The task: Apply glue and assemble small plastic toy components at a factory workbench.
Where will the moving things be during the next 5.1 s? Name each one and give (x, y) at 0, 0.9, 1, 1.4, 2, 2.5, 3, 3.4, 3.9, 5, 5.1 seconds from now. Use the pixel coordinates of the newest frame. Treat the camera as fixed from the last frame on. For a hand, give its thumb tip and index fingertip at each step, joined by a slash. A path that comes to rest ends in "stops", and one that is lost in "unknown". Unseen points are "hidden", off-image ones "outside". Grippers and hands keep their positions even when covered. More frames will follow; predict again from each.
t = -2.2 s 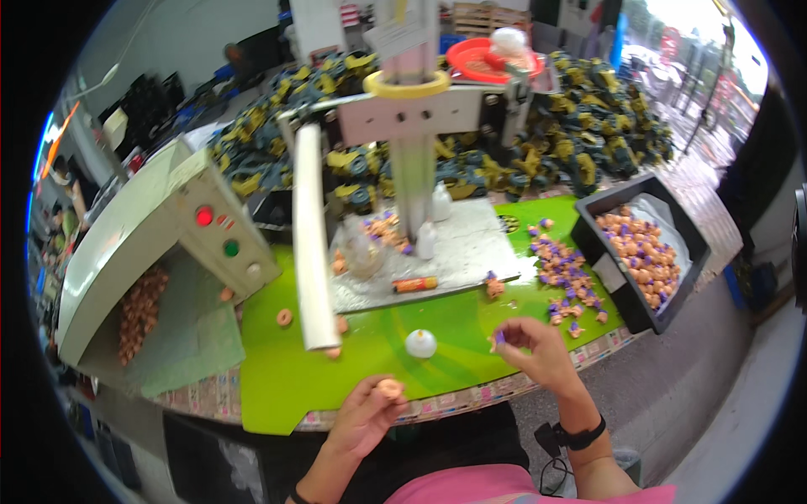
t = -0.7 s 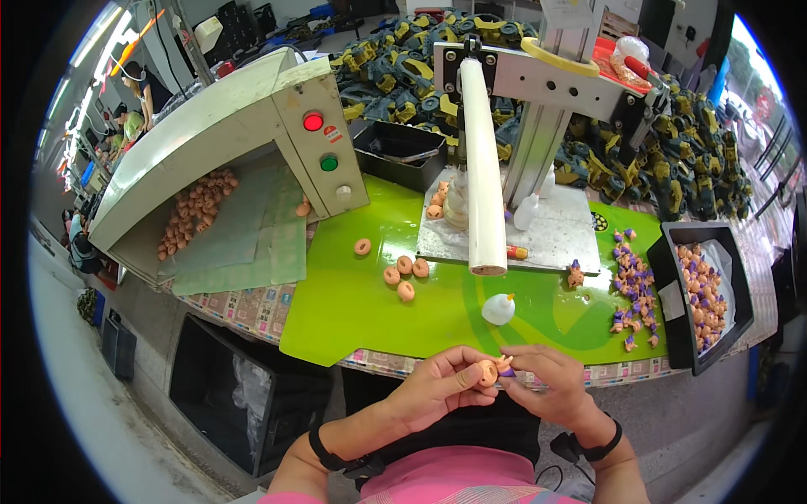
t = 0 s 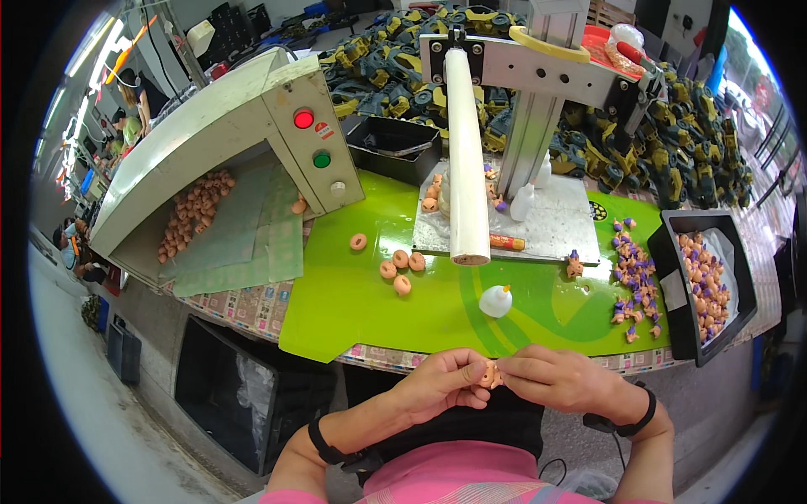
white press lever handle: (467, 161) outside outside (453, 4) (453, 4) (453, 4) outside (456, 89) (467, 146) stops
peach toy head: (488, 374) (442, 348) (429, 343) (388, 301) (399, 249) (445, 199) (456, 199) hidden hidden hidden hidden
purple and peach toy body: (499, 374) (448, 332) (434, 326) (383, 284) (393, 234) (455, 201) (448, 197) hidden hidden hidden hidden
bunch of peach toy heads: (396, 271) (396, 271) (396, 271) (396, 271) (396, 271) (396, 271) (396, 271) (396, 271) (384, 271) (377, 340) (385, 342)
left hand: (477, 362)/(487, 372) (428, 344)/(440, 337) (415, 342)/(424, 334) (378, 304)/(386, 292) (394, 246)/(403, 241) (454, 203)/(448, 192) (454, 201)/(448, 191) (413, 258)/(407, 215) (410, 271)/(410, 255) (388, 310)/(404, 298) (394, 315)/(410, 302)
right hand: (527, 392)/(508, 379) outside outside (462, 213)/(472, 191) (701, 269)/(712, 252) (611, 225)/(610, 196) outside (443, 264)/(416, 182) (537, 349)/(543, 308) (510, 310)/(528, 277) (500, 311)/(515, 280)

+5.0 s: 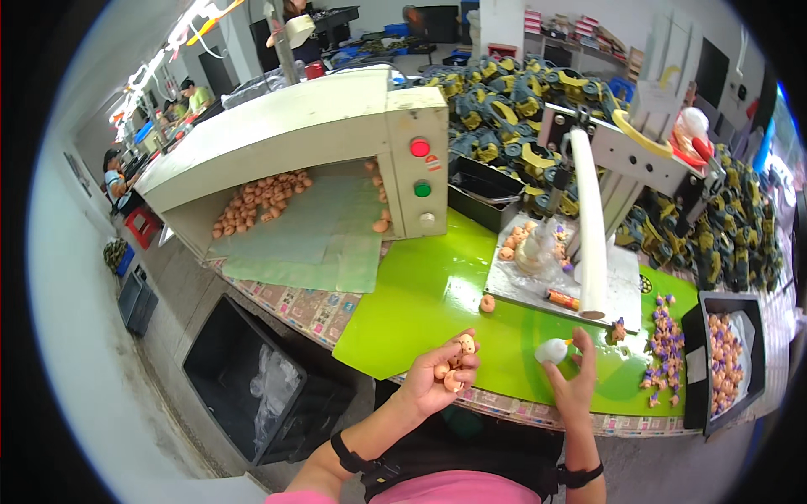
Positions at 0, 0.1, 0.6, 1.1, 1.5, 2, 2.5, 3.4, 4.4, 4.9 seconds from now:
white glue bottle with yellow nozzle: (551, 352) (555, 348) (561, 375) (563, 389) (557, 391) (560, 392) (564, 376) (543, 345) stops
bunch of peach toy heads: (454, 368) (464, 371) (493, 369) (499, 366) (502, 366) (503, 366) (503, 367) (546, 388) (531, 397) (509, 386)
purple and peach toy body: hidden hidden hidden hidden hidden hidden hidden hidden (543, 407) (511, 367)
left hand: (455, 342)/(470, 334) (460, 347)/(476, 339) (479, 354)/(494, 347) (490, 369)/(497, 357) (493, 372)/(500, 361) (494, 373)/(500, 362) (494, 376)/(498, 360) (495, 390)/(505, 380) (522, 409)/(525, 402) (491, 376)/(498, 375)
right hand: (557, 363)/(580, 335) (548, 363)/(567, 336) (541, 386)/(561, 364) (535, 402)/(563, 382) (531, 402)/(556, 382) (537, 401)/(560, 383) (545, 383)/(568, 366) (637, 366)/(646, 363) (544, 414)/(542, 397) (551, 313)/(551, 296)

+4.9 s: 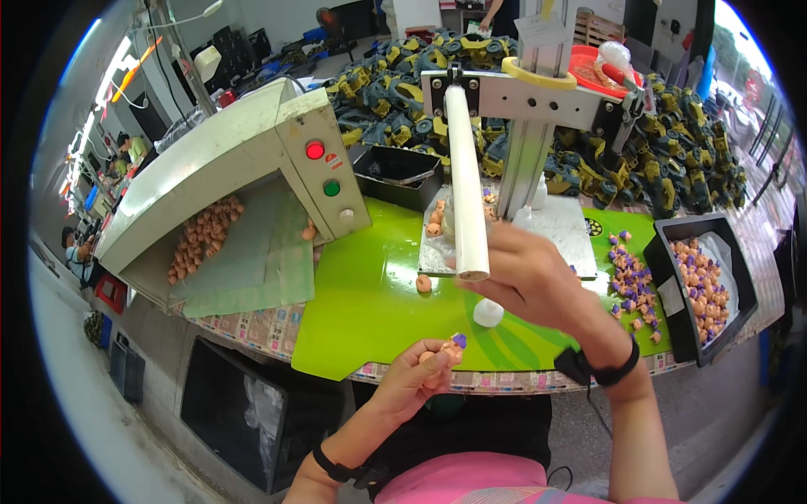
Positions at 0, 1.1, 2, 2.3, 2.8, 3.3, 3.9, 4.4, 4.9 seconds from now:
white press lever handle: (467, 183) (455, 40) (455, 40) (460, 37) (457, 140) (468, 180) stops
white glue bottle with yellow nozzle: (488, 312) (488, 312) (488, 312) (488, 312) (487, 313) (485, 314) (523, 357) (509, 361) (509, 360)
bunch of peach toy heads: (432, 365) (358, 342) hidden hidden hidden (429, 344) (442, 367) stops
purple and peach toy body: (459, 341) (368, 302) (458, 220) (462, 219) hidden hidden hidden hidden hidden
left hand: (440, 355)/(449, 352) (357, 319)/(363, 309) (461, 226)/(450, 219) (464, 225)/(455, 219) (444, 245)/(444, 229) (428, 329)/(441, 310) (441, 345)/(454, 335) stops
right hand: (464, 280)/(459, 263) (582, 248)/(582, 230) (560, 242)/(558, 230) (441, 70)/(463, 30) (431, 287)/(427, 250) (475, 331)/(481, 296) (499, 370)/(523, 343) (489, 374)/(508, 348) (490, 370)/(507, 345)

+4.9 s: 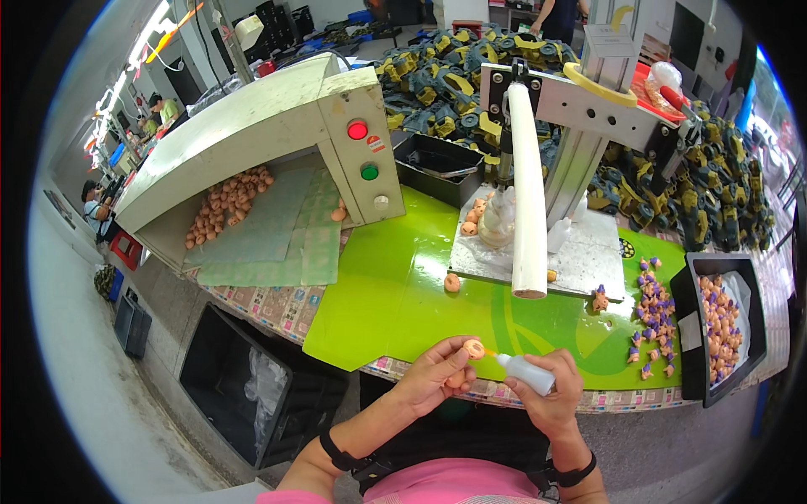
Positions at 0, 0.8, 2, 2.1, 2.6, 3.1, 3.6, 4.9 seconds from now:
white glue bottle with yellow nozzle: (528, 374) (518, 331) (521, 324) stops
bunch of peach toy heads: (458, 377) (452, 376) (481, 388) hidden hidden hidden hidden hidden
purple and peach toy body: hidden hidden (556, 362) (538, 368) (524, 379) (490, 346) (431, 335) (488, 221)
left hand: (463, 350)/(477, 342) (457, 351)/(469, 342) (489, 362)/(499, 353) (495, 368)/(506, 357) (503, 382)/(511, 375) (473, 355)/(485, 351) (431, 351)/(441, 347) (499, 226)/(492, 223)
right hand: (507, 382)/(529, 359) (511, 341)/(526, 320) (554, 368)/(558, 347) (537, 377)/(540, 355) (522, 389)/(525, 371) (522, 303)/(519, 286) (552, 53)/(552, 35) (666, 328)/(678, 301)

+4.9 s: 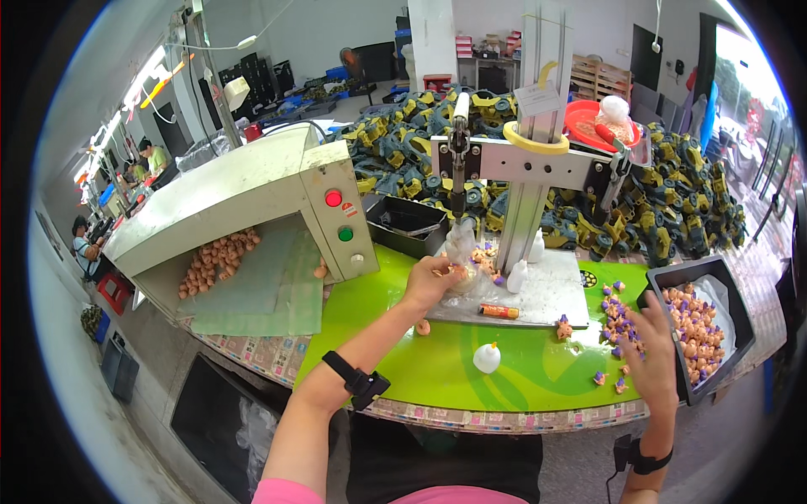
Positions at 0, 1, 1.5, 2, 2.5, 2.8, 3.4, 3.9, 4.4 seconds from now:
white press lever handle: (462, 108) (459, 197) (461, 238) stops
white glue bottle with yellow nozzle: (487, 358) (487, 358) (487, 358) (516, 381) (505, 397) (499, 397) (505, 399) (485, 361) (485, 358)
peach toy head: (422, 328) (422, 328) (421, 341) (443, 386) (447, 386) (448, 385) (445, 386) (444, 387) (452, 395)
left hand: (464, 273)/(458, 271) (452, 284)/(449, 272) (428, 347)/(432, 332) (440, 390)/(448, 375) (449, 397)/(453, 378) (448, 396)/(453, 377) (447, 397)/(451, 377) (442, 403)/(445, 380) (440, 408)/(447, 383)
right hand: (630, 342)/(638, 315) (419, 313)/(422, 284) (489, 362)/(508, 330) (498, 392)/(516, 368) (486, 409)/(507, 389) (481, 410)/(502, 388) (488, 411)/(508, 391) (483, 373)/(493, 351) (597, 384)/(597, 370)

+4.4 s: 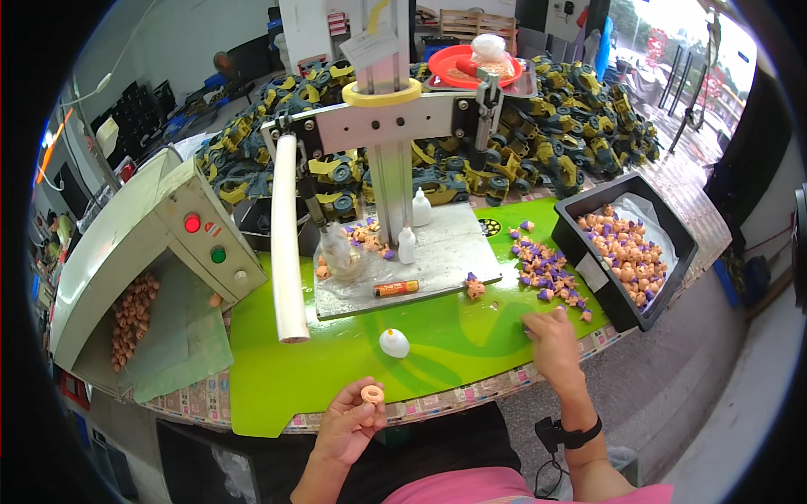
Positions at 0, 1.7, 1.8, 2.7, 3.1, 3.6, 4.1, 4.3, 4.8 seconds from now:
white press lever handle: (288, 239) (288, 239) (288, 239) (288, 239) (288, 239) (288, 239) (286, 84) (283, 14) (340, 220)
peach toy head: (372, 394) (243, 503) outside (186, 434) (196, 359) (311, 274) (304, 275) (308, 273) hidden
purple and peach toy body: (530, 329) (380, 400) (352, 388) (286, 374) (276, 318) (333, 260) (347, 260) (354, 257) hidden
left hand: (369, 409)/(367, 381) (374, 416)/(370, 393) (347, 409)/(345, 390) (294, 390)/(293, 376) (287, 326)/(293, 318) (353, 259)/(344, 256) (355, 260)/(344, 257) (357, 258)/(346, 255) (325, 306)/(324, 302)
right hand: (531, 333)/(526, 319) (391, 394)/(384, 373) (352, 347)/(344, 327) (360, 276)/(352, 268) (563, 239)/(562, 225) (568, 247)/(572, 224) (297, 134)/(311, 80) (250, 82)/(290, 31) (370, 324)/(357, 254)

